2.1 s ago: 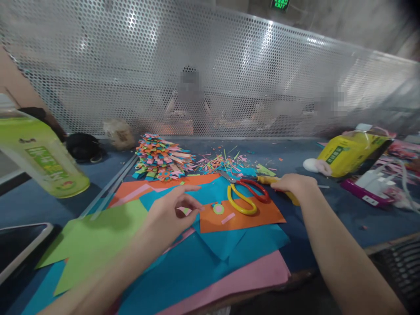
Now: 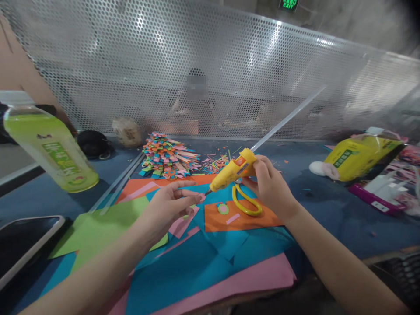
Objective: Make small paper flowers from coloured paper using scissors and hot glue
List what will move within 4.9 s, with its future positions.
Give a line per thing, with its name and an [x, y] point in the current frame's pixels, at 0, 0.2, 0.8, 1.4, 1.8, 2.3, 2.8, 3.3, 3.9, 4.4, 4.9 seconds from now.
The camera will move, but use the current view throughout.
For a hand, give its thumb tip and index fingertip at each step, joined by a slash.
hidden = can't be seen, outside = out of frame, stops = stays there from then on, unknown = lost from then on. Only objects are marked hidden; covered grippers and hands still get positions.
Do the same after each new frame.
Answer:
yellow hot glue gun: [236, 169] [236, 169] [236, 170] [237, 170] [250, 157] [267, 177] [275, 181] stops
small pink paper cutout: [203, 198] [203, 198] [201, 196] [201, 195] [205, 199] [206, 200] [206, 200] [207, 201] [207, 199] [211, 202] [212, 202]
small round green paper flower: [223, 209] [223, 209] [223, 209] [223, 209] [223, 209] [223, 209] [223, 209] [224, 210] [218, 202] [217, 206] [217, 206]
left hand: [206, 197]/[197, 184] [207, 198]/[197, 186] [204, 197]/[195, 185] [204, 194]/[196, 184] [208, 199]/[200, 187] [209, 199]/[203, 186] [210, 199]/[203, 184] [209, 200]/[203, 187] [211, 198]/[203, 186] [212, 203]/[208, 186] [213, 204]/[209, 186]
right hand: [245, 173]/[245, 169] [245, 173]/[245, 169] [245, 175]/[245, 168] [245, 174]/[246, 169] [250, 167]/[259, 161] [270, 178]/[276, 178] [219, 208]/[218, 201] [224, 211]/[224, 204] [221, 207]/[226, 193] [220, 210]/[224, 196] [220, 211]/[224, 196]

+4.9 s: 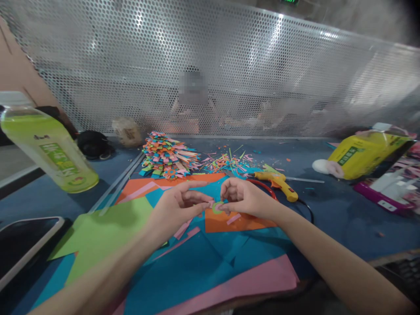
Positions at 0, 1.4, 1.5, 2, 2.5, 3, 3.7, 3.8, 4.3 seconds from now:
small round green paper flower: [217, 207] [219, 210] [219, 209] [219, 210] [220, 202] [219, 196] [219, 202] stops
left hand: [212, 205]/[209, 186] [212, 205]/[209, 189] [212, 206]/[209, 189] [210, 198]/[209, 188] [200, 185]/[201, 190] [212, 203]/[212, 215] [217, 209]/[211, 210] [218, 210]/[211, 211] [219, 211]/[208, 211]
right hand: [220, 212]/[224, 197] [220, 214]/[222, 202] [220, 213]/[221, 201] [219, 214]/[222, 203] [220, 205]/[225, 195] [230, 198]/[226, 203] [230, 208]/[223, 210] [230, 207]/[223, 210] [229, 212]/[223, 214]

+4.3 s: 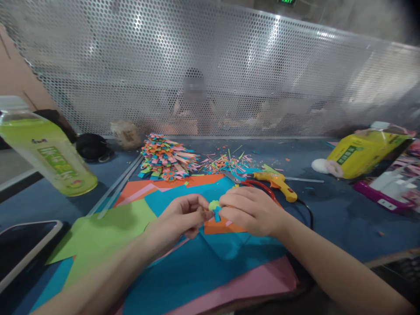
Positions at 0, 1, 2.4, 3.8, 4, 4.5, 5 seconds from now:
small pink paper cutout: hidden [211, 194] [209, 205] [208, 220] [207, 221] [211, 201] [214, 184]
small round green paper flower: [215, 207] [215, 201] [214, 212] [212, 208] [211, 210] [214, 205] [217, 191]
left hand: [217, 213]/[206, 213] [204, 194]/[201, 179] [211, 201]/[211, 193] [210, 215]/[214, 195] [210, 216]/[214, 197] [206, 201]/[211, 194] [193, 191]/[194, 179]
right hand: [227, 214]/[221, 216] [214, 203]/[220, 202] [213, 215]/[223, 211] [224, 213]/[224, 216] [222, 216]/[223, 218] [222, 205]/[218, 205] [219, 194]/[226, 201]

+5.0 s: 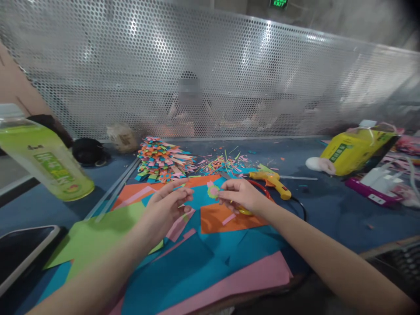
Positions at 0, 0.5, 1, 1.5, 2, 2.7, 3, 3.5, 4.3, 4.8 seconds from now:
small round green paper flower: [213, 192] [212, 198] [210, 201] [207, 205] [211, 209] [207, 204] [206, 207] [209, 205] [209, 199] [214, 203]
left hand: [190, 192]/[190, 180] [189, 186]/[185, 175] [186, 184]/[184, 180] [208, 204]/[204, 194] [210, 211]/[206, 196] [207, 202]/[208, 198] [210, 203]/[210, 199] [211, 205]/[214, 199] [204, 197]/[213, 196] [208, 208]/[218, 195]
right hand: [215, 194]/[222, 201] [212, 198]/[218, 206] [229, 192]/[227, 191] [209, 211]/[206, 209] [214, 214]/[215, 221] [209, 207]/[205, 207] [209, 210]/[204, 211] [213, 208]/[207, 211] [212, 199]/[211, 199] [215, 198]/[219, 205]

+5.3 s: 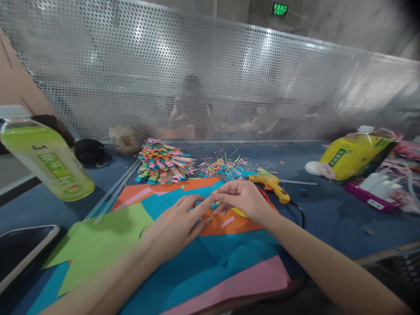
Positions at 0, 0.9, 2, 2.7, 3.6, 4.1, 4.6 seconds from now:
left hand: [207, 219]/[217, 195] [209, 218]/[206, 183] [206, 207]/[201, 183] [205, 212]/[201, 181] [204, 210]/[208, 194] [203, 209]/[198, 181] [206, 212]/[207, 187]
right hand: [216, 198]/[212, 197] [213, 204]/[207, 202] [208, 214]/[198, 196] [212, 218]/[207, 212] [215, 213]/[200, 205] [214, 215]/[202, 213] [210, 213]/[208, 217]

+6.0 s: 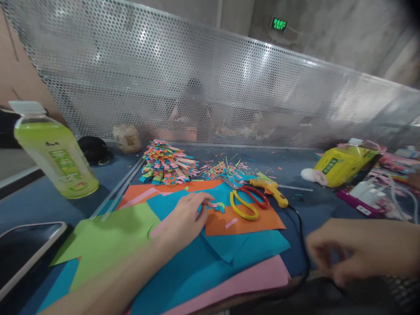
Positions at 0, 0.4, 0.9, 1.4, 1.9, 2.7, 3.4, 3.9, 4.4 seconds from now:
small round green paper flower: [220, 207] [220, 207] [220, 204] [211, 206] [215, 210] [218, 211] [223, 214] [226, 218] [223, 211]
left hand: [205, 208]/[214, 202] [205, 209]/[209, 200] [204, 208]/[207, 199] [209, 205]/[205, 193] [213, 209]/[208, 192] [211, 212]/[215, 200] [215, 217]/[222, 213] [212, 226]/[225, 223] [211, 218]/[218, 216]

